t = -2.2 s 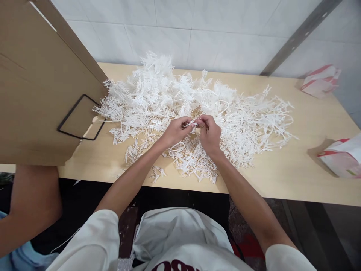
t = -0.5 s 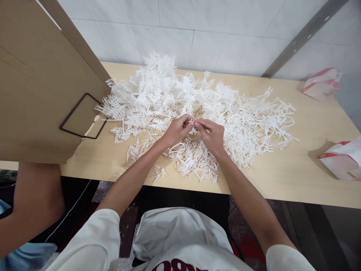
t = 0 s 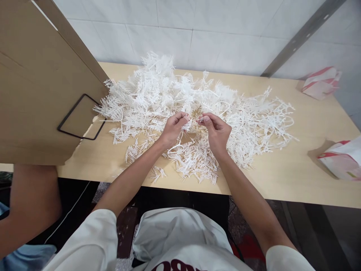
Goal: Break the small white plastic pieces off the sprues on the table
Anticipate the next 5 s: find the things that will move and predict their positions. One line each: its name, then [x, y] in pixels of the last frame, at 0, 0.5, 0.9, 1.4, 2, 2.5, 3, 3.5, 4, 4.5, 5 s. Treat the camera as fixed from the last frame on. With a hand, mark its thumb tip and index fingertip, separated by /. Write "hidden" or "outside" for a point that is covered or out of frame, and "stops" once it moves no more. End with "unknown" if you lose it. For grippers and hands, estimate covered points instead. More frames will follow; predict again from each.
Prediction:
left hand: [189, 118]/[188, 120] [193, 119]/[192, 122] [194, 126]/[190, 128] [187, 115]/[184, 118] [196, 123]/[191, 119] [195, 124]/[192, 124] [193, 127]/[190, 128] [195, 122]/[190, 121] [195, 123]/[192, 119] [196, 126]/[193, 128] [193, 125]/[191, 128]
right hand: [205, 119]/[202, 114] [194, 124]/[191, 125] [190, 130]/[188, 130] [200, 121]/[193, 120] [193, 125]/[191, 124] [193, 124]/[192, 121] [194, 126]/[192, 129] [194, 122]/[191, 120] [193, 125]/[191, 122] [193, 126]/[194, 127] [196, 124]/[198, 129]

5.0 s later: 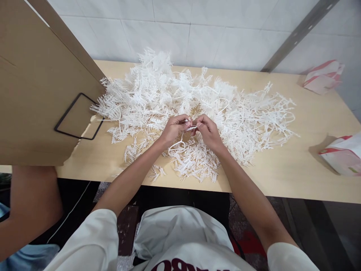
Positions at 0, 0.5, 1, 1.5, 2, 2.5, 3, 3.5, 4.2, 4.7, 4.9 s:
white plastic branched sprue: [183, 132] [185, 130] [181, 129] [187, 127] [197, 122] [188, 123] [189, 126] [190, 126] [186, 125] stops
left hand: [192, 123]/[190, 126] [195, 121]/[192, 119] [187, 112]/[185, 118] [193, 120]/[189, 107] [198, 123]/[196, 124] [183, 109]/[184, 110] [192, 123]/[196, 118] [199, 130]/[197, 121] [195, 121]/[192, 122] [197, 123]/[192, 123] [198, 124]/[193, 123]
right hand: [196, 122]/[197, 127] [194, 119]/[192, 125] [193, 123]/[191, 129] [203, 116]/[190, 117] [212, 110]/[210, 107] [196, 119]/[198, 109] [203, 115]/[206, 115] [194, 121]/[198, 123] [202, 114]/[200, 121] [195, 119]/[192, 118] [196, 120]/[196, 120]

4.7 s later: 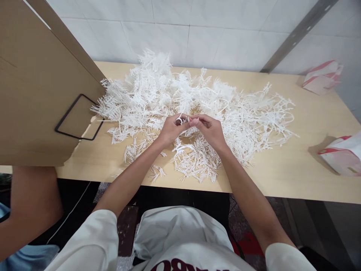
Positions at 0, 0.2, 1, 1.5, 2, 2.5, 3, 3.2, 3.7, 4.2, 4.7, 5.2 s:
white plastic branched sprue: [184, 124] [184, 124] [182, 124] [183, 123] [184, 124] [187, 125] [185, 123] [185, 123] [185, 123] [192, 123] [181, 124] [183, 124]
left hand: [196, 123]/[191, 123] [197, 124]/[193, 123] [191, 119]/[189, 117] [196, 124]/[191, 118] [196, 121]/[190, 125] [193, 125]/[189, 127] [190, 124]/[184, 127] [188, 123]/[184, 127] [190, 121]/[190, 124] [190, 123]/[189, 126] [188, 116]/[187, 115] [194, 126]/[188, 118]
right hand: [195, 119]/[191, 118] [195, 120]/[195, 121] [211, 111]/[209, 110] [191, 123]/[189, 121] [194, 119]/[193, 118] [193, 123]/[192, 123] [194, 122]/[192, 127] [194, 122]/[192, 128] [193, 121]/[191, 118] [193, 120]/[194, 122] [209, 110]/[206, 108] [190, 124]/[188, 120]

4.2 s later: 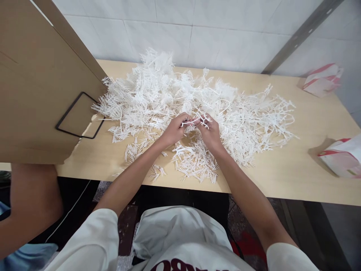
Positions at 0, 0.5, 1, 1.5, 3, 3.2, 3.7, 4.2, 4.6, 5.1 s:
white plastic branched sprue: [193, 123] [183, 124] [184, 124] [183, 127] [183, 122] [183, 120] [187, 124] [187, 124] [183, 118] [184, 118]
left hand: [192, 123]/[190, 126] [190, 116]/[189, 115] [195, 126]/[189, 118] [189, 116]/[190, 121] [196, 122]/[196, 120] [193, 123]/[192, 123] [187, 128]/[188, 128] [192, 125]/[191, 128] [195, 122]/[193, 124] [195, 121]/[196, 119]
right hand: [194, 119]/[196, 122] [211, 110]/[207, 108] [191, 124]/[189, 120] [201, 121]/[194, 123] [195, 123]/[195, 121] [194, 123]/[195, 120] [191, 125]/[192, 129] [194, 122]/[195, 129] [194, 122]/[194, 125] [196, 121]/[194, 120]

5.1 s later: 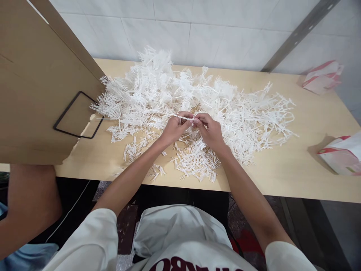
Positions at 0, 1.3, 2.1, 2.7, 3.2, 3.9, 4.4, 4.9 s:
white plastic branched sprue: [183, 117] [181, 121] [181, 118] [183, 121] [187, 122] [185, 125] [176, 126] [182, 120]
left hand: [194, 121]/[195, 119] [187, 122]/[189, 124] [190, 118]/[188, 123] [190, 120]/[189, 125] [193, 122]/[190, 127] [193, 119]/[188, 125] [181, 109]/[178, 115] [192, 119]/[188, 115]
right hand: [195, 120]/[193, 119] [192, 124]/[190, 127] [197, 119]/[196, 127] [189, 127]/[189, 127] [193, 125]/[195, 132] [189, 125]/[191, 130] [196, 119]/[190, 125] [196, 118]/[194, 108]

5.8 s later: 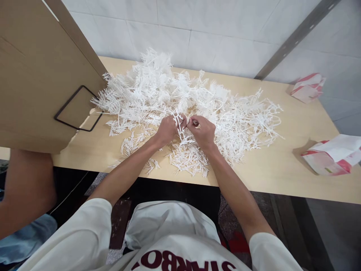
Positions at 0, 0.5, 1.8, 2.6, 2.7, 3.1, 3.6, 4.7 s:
white plastic branched sprue: [179, 124] [177, 122] [175, 121] [174, 115] [176, 117] [179, 118] [181, 119] [176, 119]
right hand: [192, 120]/[188, 121] [189, 117]/[187, 114] [186, 121]/[184, 119] [188, 119]/[186, 113] [186, 121]/[185, 118] [187, 120]/[187, 118] [189, 118]/[187, 119] [189, 120]/[186, 114]

